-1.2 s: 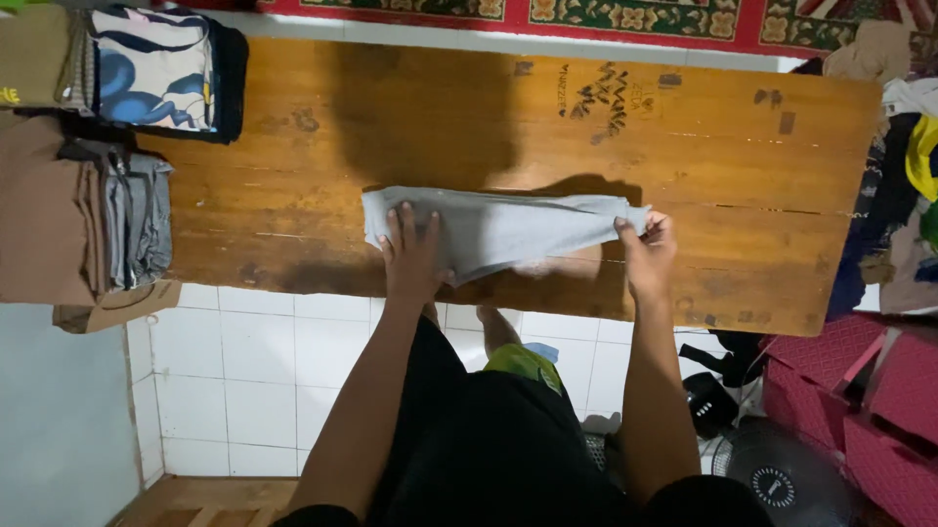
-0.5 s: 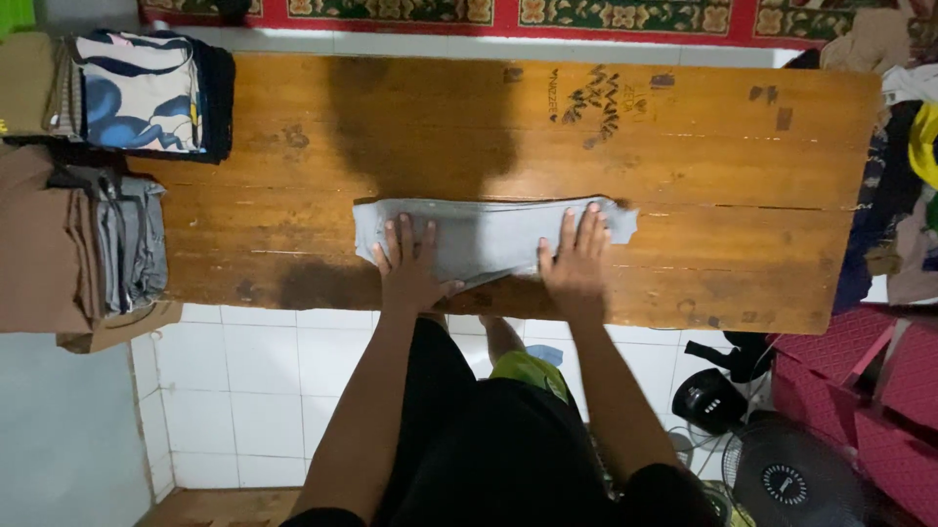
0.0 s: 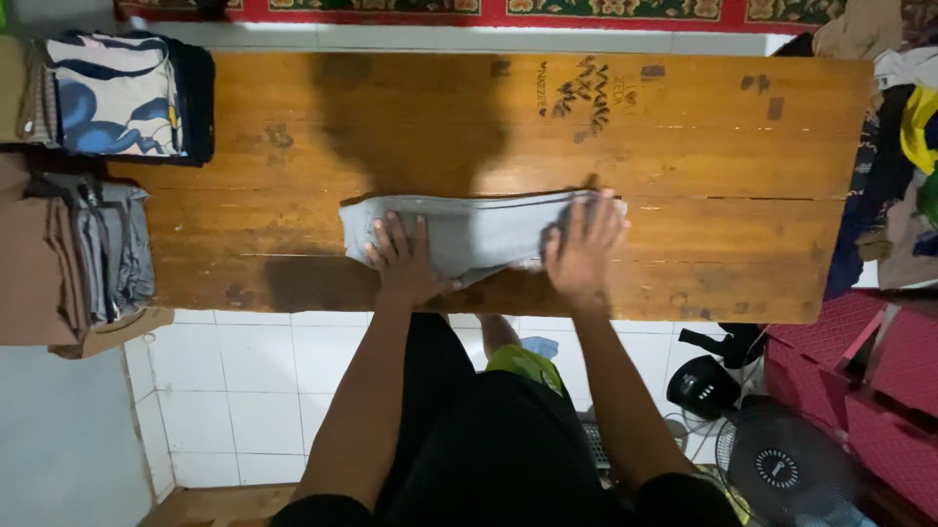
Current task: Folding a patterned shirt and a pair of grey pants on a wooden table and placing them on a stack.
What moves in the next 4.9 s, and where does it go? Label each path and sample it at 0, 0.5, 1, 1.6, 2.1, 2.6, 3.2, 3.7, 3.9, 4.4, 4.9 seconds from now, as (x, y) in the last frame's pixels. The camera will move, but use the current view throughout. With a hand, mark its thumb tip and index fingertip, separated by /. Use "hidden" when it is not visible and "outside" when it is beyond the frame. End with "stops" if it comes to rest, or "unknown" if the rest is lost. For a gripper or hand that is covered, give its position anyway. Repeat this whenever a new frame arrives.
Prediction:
light grey pants: (478, 236) (478, 236) (478, 236) (481, 240) (487, 241) (469, 243) (469, 238) (449, 235) (435, 231) (443, 232) (443, 238)
left hand: (461, 285)/(418, 217) (448, 287)/(445, 279) (431, 255)/(412, 238) (420, 267)/(396, 237) (547, 277)/(532, 238) (504, 241)/(479, 224) (504, 267)/(499, 236) (456, 246)/(470, 239) (435, 248)/(429, 241) (439, 241)/(431, 215) (441, 252)/(404, 222)
right hand: (555, 230)/(587, 200) (525, 242)/(547, 206) (523, 246)/(549, 203) (596, 215)/(655, 198) (587, 235)/(605, 220) (529, 254)/(532, 224) (535, 236)/(554, 211) (467, 268)/(473, 265) (439, 280)/(438, 269) (455, 251)/(444, 211) (462, 231)/(461, 198)

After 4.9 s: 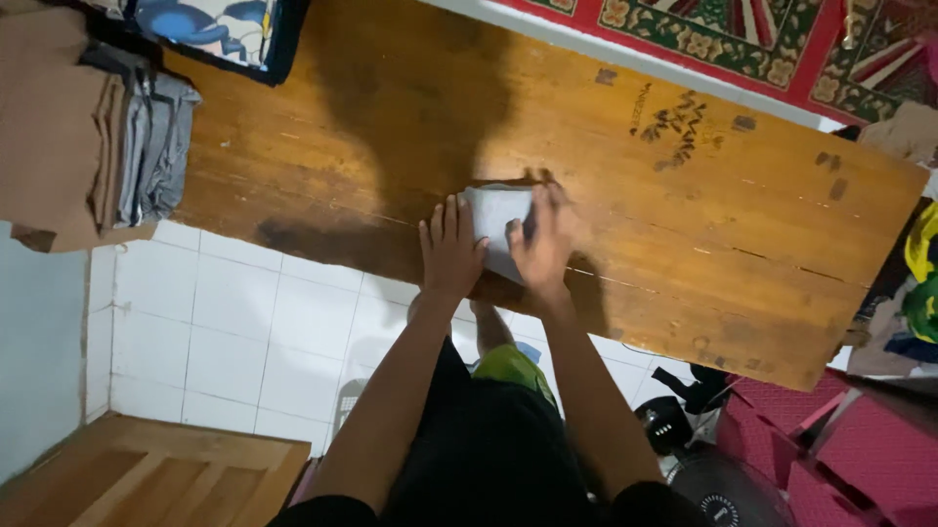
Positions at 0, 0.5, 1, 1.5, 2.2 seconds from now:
light grey pants: (500, 228) (494, 267) (412, 285) (216, 274) (177, 131)
left hand: (488, 242)/(462, 201) (472, 254)/(458, 249) (371, 280)/(373, 240) (145, 282)/(164, 237) (128, 171)/(111, 153)
right hand: (517, 227)/(527, 194) (513, 246)/(511, 238) (420, 242)/(420, 233) (202, 258)/(207, 205) (179, 118)/(149, 38)

